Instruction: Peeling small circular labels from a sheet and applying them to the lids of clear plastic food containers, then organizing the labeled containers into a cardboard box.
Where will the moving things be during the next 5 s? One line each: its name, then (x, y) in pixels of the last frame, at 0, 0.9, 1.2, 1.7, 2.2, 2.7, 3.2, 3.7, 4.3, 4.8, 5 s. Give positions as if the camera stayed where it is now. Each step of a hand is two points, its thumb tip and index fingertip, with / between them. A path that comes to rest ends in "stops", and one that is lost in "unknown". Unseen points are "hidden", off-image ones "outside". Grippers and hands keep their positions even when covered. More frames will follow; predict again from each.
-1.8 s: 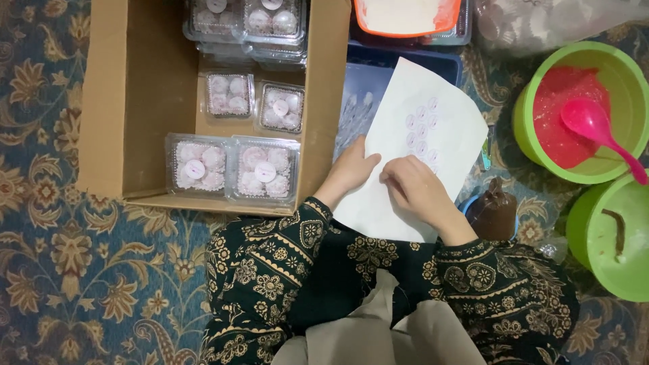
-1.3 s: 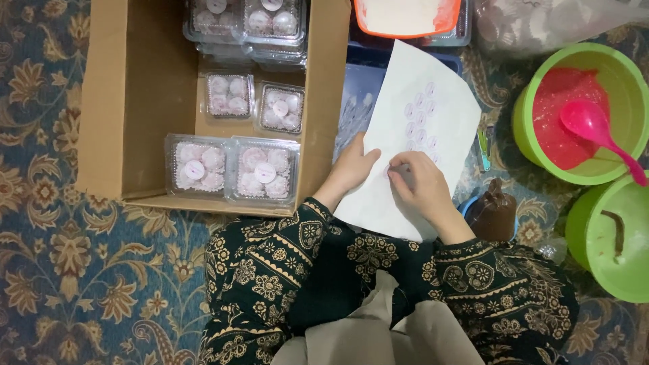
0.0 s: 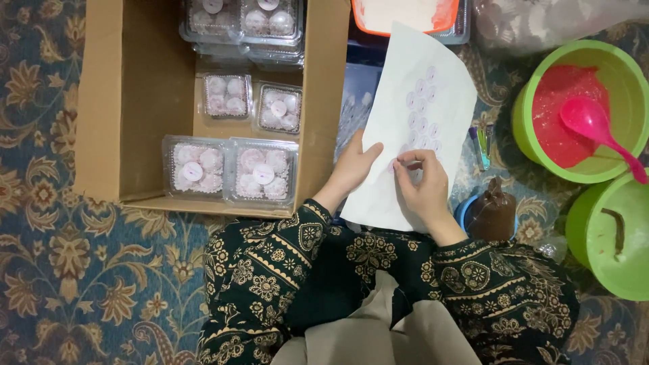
small round label: (403, 162) (400, 163) (399, 162) (395, 162) (391, 165) (409, 160) (412, 165) (332, 122) (225, 86) (233, 91) (234, 92)
left hand: (383, 143)/(374, 134) (387, 144)/(374, 135) (386, 141)/(373, 133) (383, 138)/(372, 128) (374, 141)/(360, 127) (396, 152)/(392, 151) (407, 172)/(400, 169) (316, 121)/(315, 113) (216, 87)/(218, 84) (216, 86)/(224, 84) (215, 92)/(219, 85)
right hand: (396, 162)/(406, 160) (395, 164)/(405, 164) (395, 162)/(406, 161) (394, 163)/(404, 159) (396, 162)/(414, 158) (418, 157)/(440, 151) (420, 161)/(444, 154) (407, 167)/(417, 158) (389, 172)/(389, 165) stops

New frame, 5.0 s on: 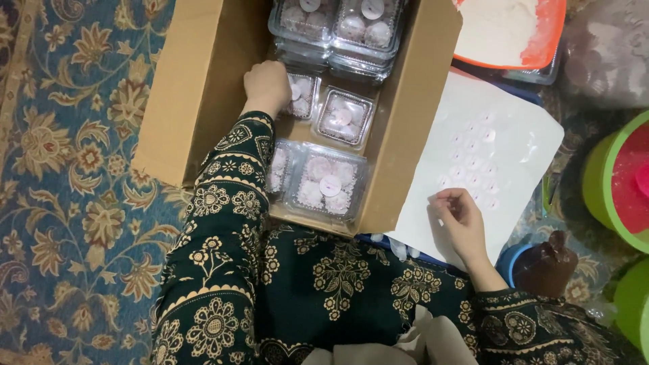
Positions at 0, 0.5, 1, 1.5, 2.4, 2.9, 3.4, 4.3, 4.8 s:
clear plastic container of sweets: (329, 184) (329, 184) (329, 184) (329, 184) (329, 184) (329, 184) (329, 184) (328, 183) (319, 98)
left hand: (275, 88)/(279, 81) (299, 96)/(271, 56) (295, 84)/(270, 56) (291, 96)/(273, 63) (283, 82)/(275, 61) (266, 78)/(270, 73) (301, 151)/(289, 151) (332, 166)/(309, 143) (333, 82)/(306, 63)
right hand: (438, 204)/(438, 197) (440, 203)/(439, 197) (439, 202)/(438, 197) (439, 202)/(439, 197) (440, 203)/(439, 196) (442, 202)/(439, 196) (443, 203)/(443, 196) (370, 204)/(383, 178) (386, 221)/(399, 196)

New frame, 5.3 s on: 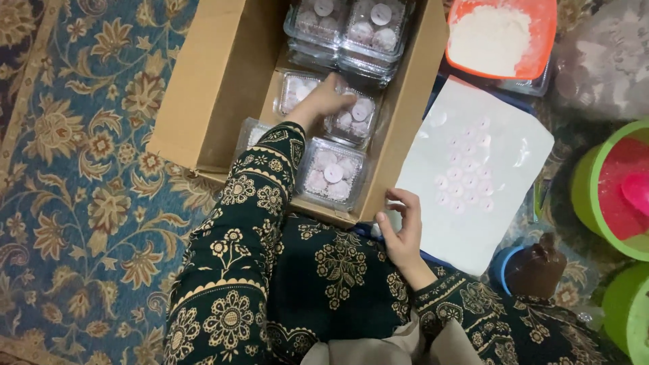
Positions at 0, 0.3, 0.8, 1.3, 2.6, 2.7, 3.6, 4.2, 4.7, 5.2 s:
clear plastic container of sweets: (260, 142) (260, 142) (260, 142) (271, 166) (308, 91) (308, 92) (322, 89) stops
clear plastic container of sweets: (375, 27) (375, 27) (375, 27) (375, 27) (375, 27) (375, 27) (375, 27) (382, 31) (348, 72) (357, 110)
left hand: (366, 104)/(348, 89) (361, 106)/(333, 76) (338, 91)/(328, 75) (278, 147)/(240, 139) (300, 73)/(276, 63) (302, 74)/(271, 67) outside (374, 13)/outside (327, 72)/(338, 46) (347, 109)/(338, 81)

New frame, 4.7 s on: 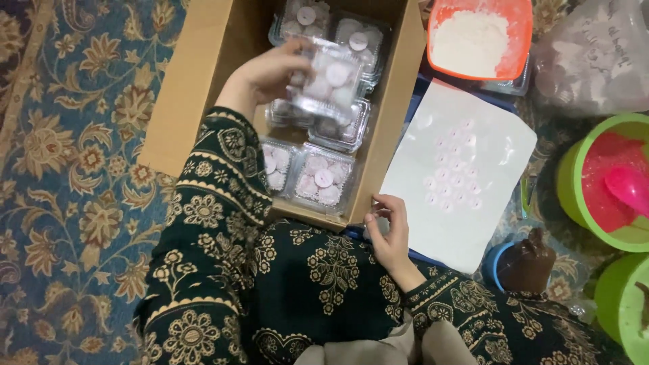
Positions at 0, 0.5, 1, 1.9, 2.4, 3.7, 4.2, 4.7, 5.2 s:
clear plastic container of sweets: (330, 77) (343, 114) stops
clear plastic container of sweets: (303, 20) (303, 20) (303, 20) (305, 30) (284, 87) (293, 91) stops
clear plastic container of sweets: (358, 44) (358, 44) (358, 44) (358, 44) (358, 44) (360, 49) (320, 50) (261, 156) (267, 163)
left hand: (311, 78)/(321, 52) (333, 114)/(324, 86) (333, 102)/(312, 93) (286, 17)/(271, 5) (275, 81)/(267, 78) (364, 42)/(330, 20) (317, 42)/(302, 19) (267, 159)/(257, 128) (261, 154)/(239, 121)

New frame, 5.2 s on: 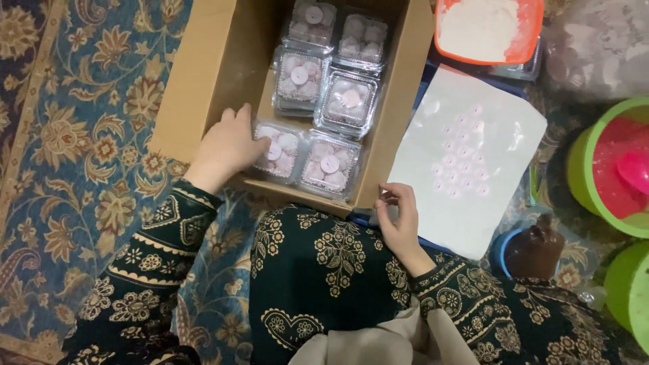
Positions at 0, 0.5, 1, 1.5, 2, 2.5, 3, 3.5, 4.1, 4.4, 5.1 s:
white sheet of round labels: (465, 160) (465, 160) (454, 167) (517, 136) (468, 145) (484, 164) (490, 173) (486, 171) (489, 169) (482, 159) (449, 184)
small round label: hidden hidden hidden hidden hidden hidden hidden (489, 188) (489, 184) (524, 172) (511, 170)
left hand: (268, 141)/(246, 109) (468, 187)/(453, 160) (433, 161)/(408, 130) (463, 136)/(445, 114) (460, 145)/(444, 155) (485, 187)/(478, 176) (488, 191)/(495, 185) (491, 187)/(496, 183) (490, 187)/(499, 176) (469, 157)/(443, 104) (438, 150)/(420, 92)
right hand: (380, 200)/(382, 187) (469, 198)/(477, 181) (502, 184)/(542, 163) (564, 180)/(580, 157) (491, 177)/(508, 161) (491, 182)/(496, 178) (490, 186)/(498, 184) (493, 188)/(500, 190) (498, 186)/(500, 187) (526, 181)/(528, 179) (516, 177)/(518, 177)

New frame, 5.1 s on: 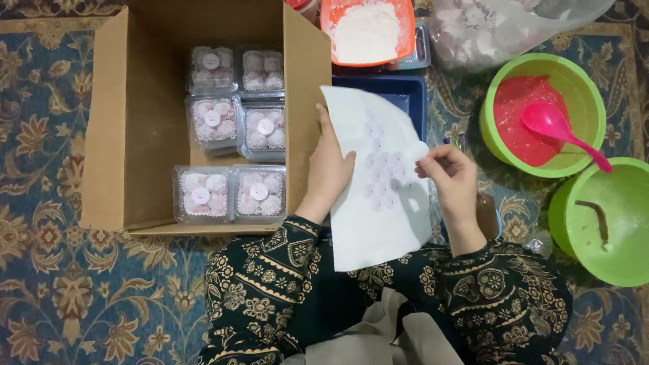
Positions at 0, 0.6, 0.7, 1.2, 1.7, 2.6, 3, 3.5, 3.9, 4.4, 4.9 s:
small round label: (418, 152) (402, 158) (400, 158) (382, 136) (245, 95) (265, 67) (268, 68) stops
left hand: (351, 152)/(318, 106) (392, 167)/(388, 161) (393, 165)/(388, 162) (374, 143)/(371, 144) (239, 99)/(237, 104) (254, 64)/(253, 70) (253, 68)/(255, 70) (262, 70)/(254, 60) (285, 61)/(245, 50) (277, 63)/(245, 44) (248, 67)/(246, 71)
right hand: (422, 158)/(424, 158) (405, 163)/(407, 170) (404, 164)/(406, 171) (401, 163)/(403, 166) (359, 194)/(358, 190) (360, 195)/(356, 194) stops

